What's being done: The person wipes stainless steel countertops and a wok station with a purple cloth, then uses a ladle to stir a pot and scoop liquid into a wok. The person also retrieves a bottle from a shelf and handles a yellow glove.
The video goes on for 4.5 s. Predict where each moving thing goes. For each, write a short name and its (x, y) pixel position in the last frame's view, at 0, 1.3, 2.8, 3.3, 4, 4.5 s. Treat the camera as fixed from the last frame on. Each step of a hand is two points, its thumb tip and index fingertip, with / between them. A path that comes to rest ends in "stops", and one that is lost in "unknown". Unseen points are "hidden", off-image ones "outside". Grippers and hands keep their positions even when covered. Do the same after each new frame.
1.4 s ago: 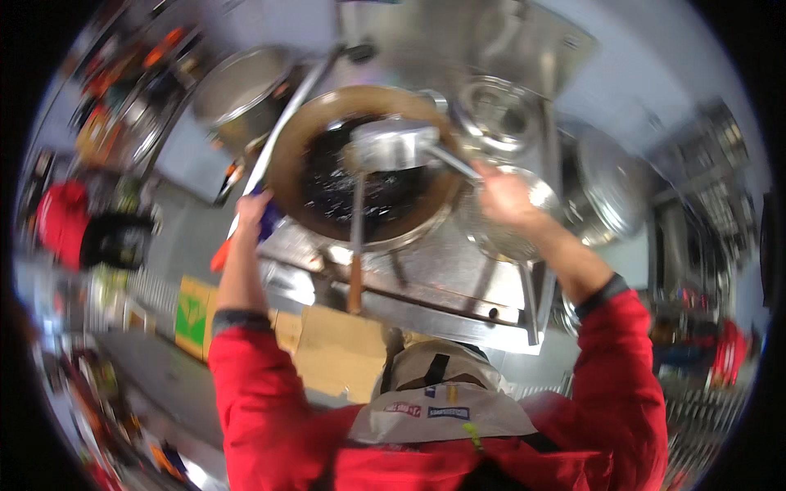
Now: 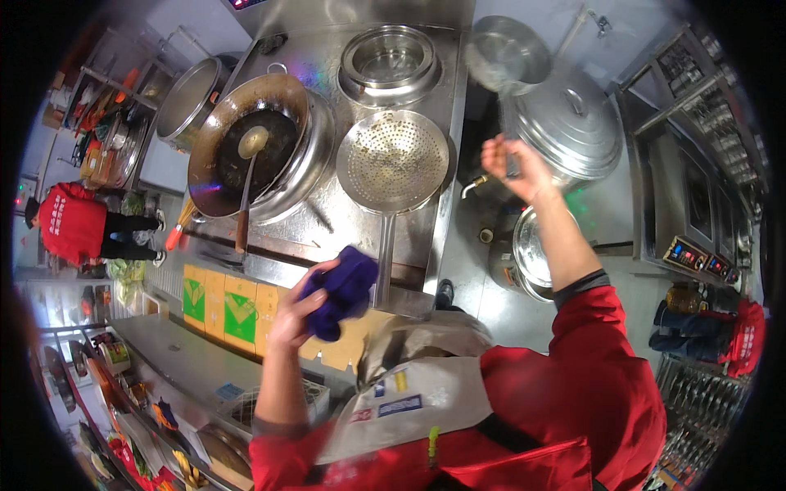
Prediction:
purple cloth: (340, 292) (439, 294) (507, 212) (570, 162) (483, 250) (391, 324)
long-handled steel water scoop: (507, 56) (340, 166) (515, 65) (585, 66) (571, 80) hidden
left hand: (326, 293)/(333, 266) (437, 301)/(410, 306) (506, 207)/(496, 200) (581, 136)/(580, 149) (487, 259)/(468, 240) (372, 376)/(361, 356)
right hand: (504, 144)/(495, 140) (568, 98)/(564, 91) (580, 96)/(575, 85) (596, 205)/(592, 198) (474, 244)/(460, 231) (376, 323)/(364, 313)

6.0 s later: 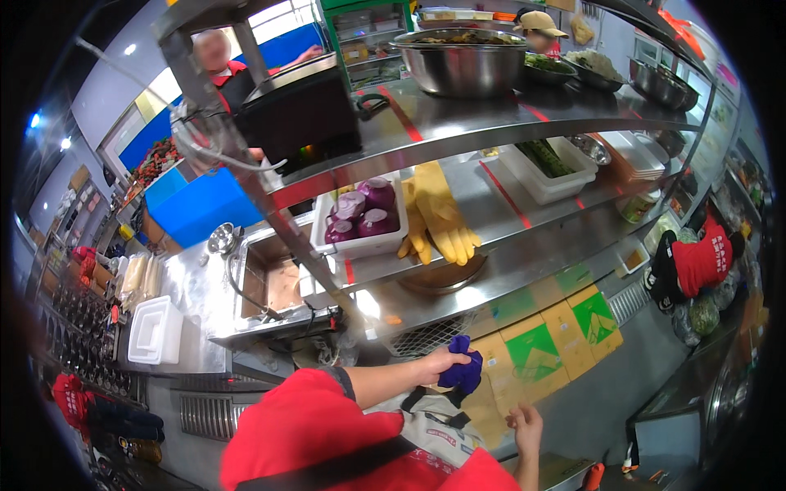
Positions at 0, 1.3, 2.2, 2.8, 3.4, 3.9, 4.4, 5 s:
purple cloth: (462, 368) (600, 280) (658, 270) (665, 255) (676, 268) (690, 263) (684, 269) (685, 270)
left hand: (470, 360)/(476, 353) (603, 277)/(601, 275) (658, 268)/(658, 268) (667, 260)/(665, 259) (678, 267)/(675, 267) (691, 263)/(690, 264) (685, 267)/(682, 267) (688, 270)/(684, 270)
right hand: (518, 410)/(518, 405) (649, 349)/(648, 347) (696, 334)/(694, 336) (714, 302)/(712, 303) (726, 306)/(724, 306) (732, 290)/(729, 292) stops

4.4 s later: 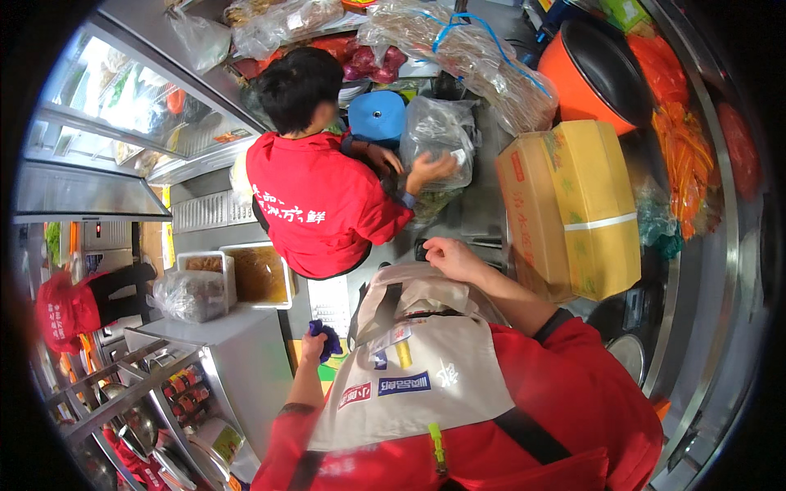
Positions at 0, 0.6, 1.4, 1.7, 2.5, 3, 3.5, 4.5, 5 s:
purple cloth: (325, 339) (331, 324) (330, 320) (331, 320) (334, 321) (336, 323) (335, 325) hidden hidden
left hand: (324, 337)/(323, 330) (332, 321)/(331, 313) (331, 319)/(330, 310) (332, 320)/(330, 312) (335, 322)/(334, 314) (336, 322)/(334, 315) (335, 324)/(336, 317) (329, 328)/(337, 329) (353, 264)/(349, 265)

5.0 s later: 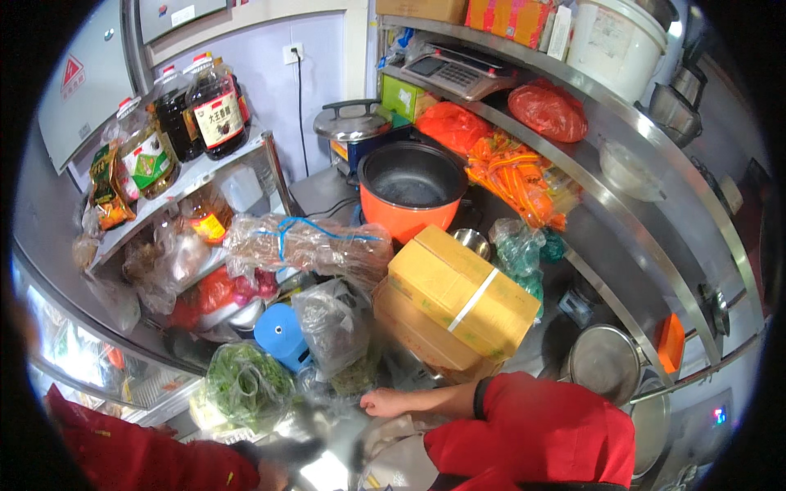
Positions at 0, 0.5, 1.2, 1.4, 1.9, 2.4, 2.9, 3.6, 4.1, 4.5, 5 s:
purple cloth: hidden (328, 469) (274, 450) (242, 444) (156, 370) (139, 199) (171, 199) (49, 198) (30, 225) hidden (49, 187)
large jug with green label: (147, 156) (147, 156) (147, 156) (147, 156) (147, 156) (147, 151) (163, 142) (126, 155) stops
grey electrical cabinet door: (83, 86) (83, 86) (83, 86) (83, 86) (83, 86) (83, 86) (83, 86) (61, 138) hidden hidden (41, 146)
left hand: (329, 451)/(328, 454) (329, 470)/(319, 466) (275, 449)/(269, 449) (242, 445)/(240, 442) (159, 377)/(155, 367) (135, 203)/(133, 189) (168, 206)/(154, 180) (53, 192)/(41, 180) unknown
right hand: (368, 411)/(364, 408) (360, 419)/(355, 417) (330, 395)/(327, 395) (288, 366)/(288, 366) (156, 153)/(157, 147) (178, 140)/(177, 152) (163, 139)/(166, 123) (92, 94)/(91, 110) (90, 100)/(89, 85) (94, 85)/(94, 75) (63, 126)/(63, 109)

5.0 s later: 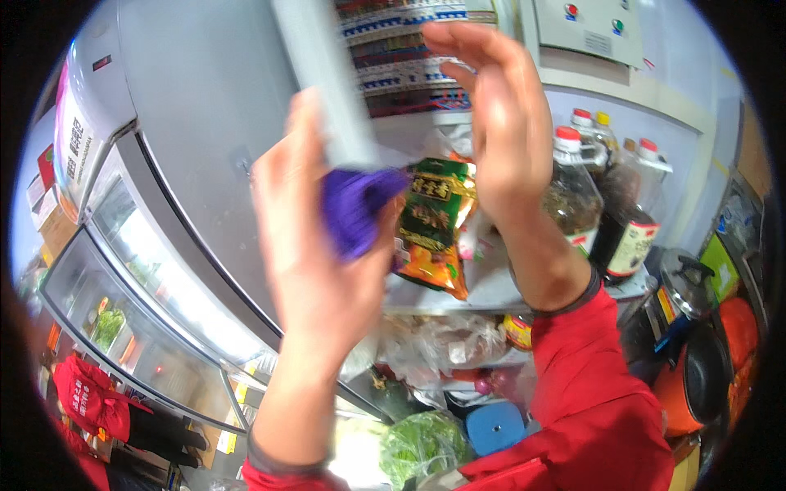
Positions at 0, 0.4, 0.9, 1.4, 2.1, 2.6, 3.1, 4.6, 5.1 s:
purple cloth: (361, 209) (484, 374) (369, 483) outside hidden hidden hidden hidden hidden
large jug with green label: (571, 203) (571, 203) (564, 236) (537, 224) hidden hidden hidden hidden hidden
grey electrical cabinet door: (325, 74) (416, 71) (424, 84) hidden hidden hidden hidden hidden hidden
left hand: (367, 217)/(318, 129) (472, 375)/(496, 323) outside/(353, 474) outside unknown
right hand: (462, 79)/(449, 35) (526, 111)/(546, 77) (554, 278)/(596, 240) (535, 253)/(545, 227) unknown

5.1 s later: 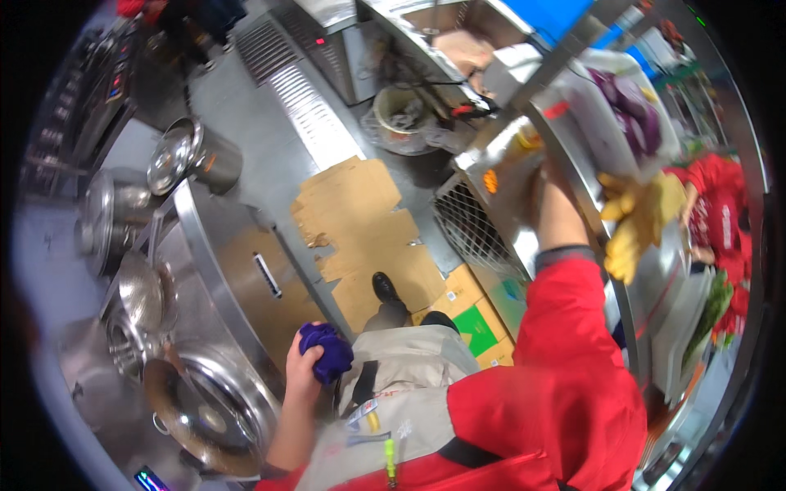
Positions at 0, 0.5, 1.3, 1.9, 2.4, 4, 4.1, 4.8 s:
purple cloth: (327, 351) (364, 359) (398, 365) (444, 353) (428, 376) (278, 458) (277, 455) (279, 427)
yellow dish soap pump bottle: (527, 141) (527, 141) (526, 169) (549, 283) (499, 332) (231, 453) (232, 451) (258, 453)
left hand: (322, 350)/(321, 326) (360, 362)/(358, 333) (393, 370)/(387, 341) (445, 358)/(444, 327) (430, 382)/(426, 352) (279, 460)/(255, 439) (276, 457)/(255, 437) (278, 425)/(263, 429)
right hand: (539, 141)/(543, 145) (544, 146)/(546, 149) (544, 166)/(544, 166) (567, 282)/(569, 274) (521, 320)/(522, 316) (226, 437)/(228, 441) (228, 437)/(230, 441) (261, 464)/(259, 455)

